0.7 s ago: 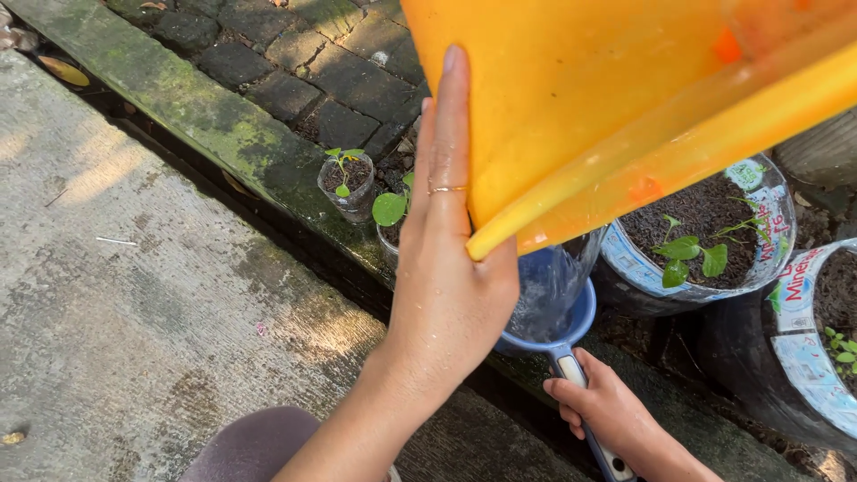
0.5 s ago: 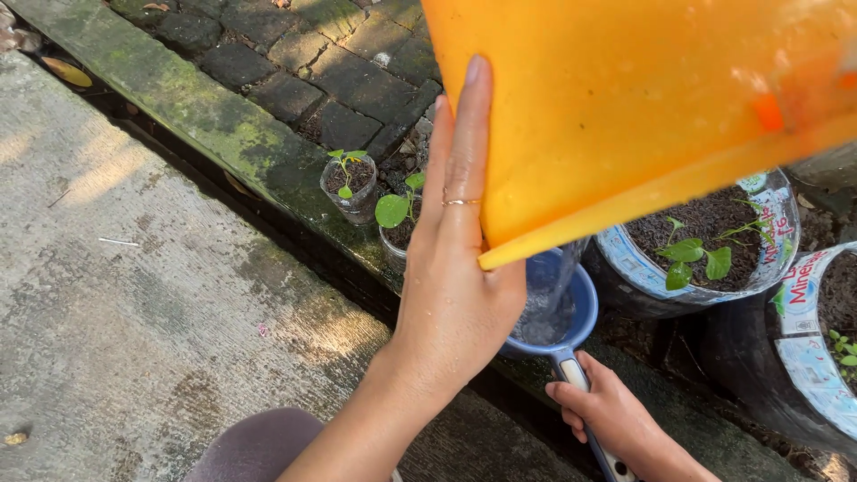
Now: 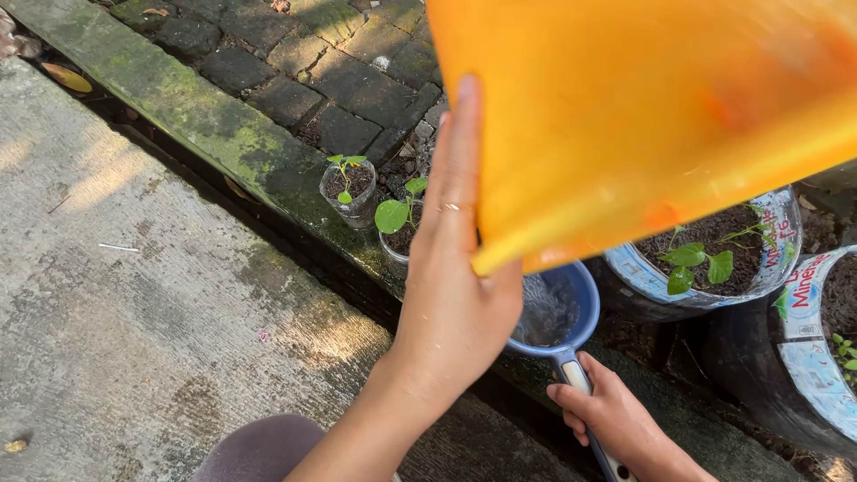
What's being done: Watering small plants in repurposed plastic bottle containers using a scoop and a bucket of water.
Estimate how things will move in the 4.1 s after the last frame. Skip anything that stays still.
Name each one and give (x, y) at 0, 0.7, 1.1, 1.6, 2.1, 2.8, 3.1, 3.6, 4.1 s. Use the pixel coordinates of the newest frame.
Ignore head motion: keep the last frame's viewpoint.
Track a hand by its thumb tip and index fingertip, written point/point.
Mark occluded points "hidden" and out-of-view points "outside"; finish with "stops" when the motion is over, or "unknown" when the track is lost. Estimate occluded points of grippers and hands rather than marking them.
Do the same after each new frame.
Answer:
orange plastic bucket: (636, 114) (247, 65) (173, 153) (184, 204) (174, 229) (186, 248) (237, 261) stops
blue water scoop with handle: (552, 313) (552, 295) (563, 283) (562, 266) (561, 266) (562, 261) (560, 260) (561, 257) (556, 231)
left hand: (494, 238)/(458, 86) (169, 124)/(183, 72) (110, 184)/(121, 171) (154, 252)/(169, 247) (161, 288)/(168, 278) (126, 302)/(136, 298) (122, 220)/(138, 224) (403, 168)/(382, 148) (426, 182)/(428, 201)
right hand: (546, 385)/(556, 384) (564, 390)/(580, 387) (577, 384)/(591, 381) (574, 371)/(593, 373) (577, 376)/(592, 366) (576, 370)/(596, 372) (577, 366)/(586, 355) (592, 375)/(604, 370) (595, 348)/(588, 327)

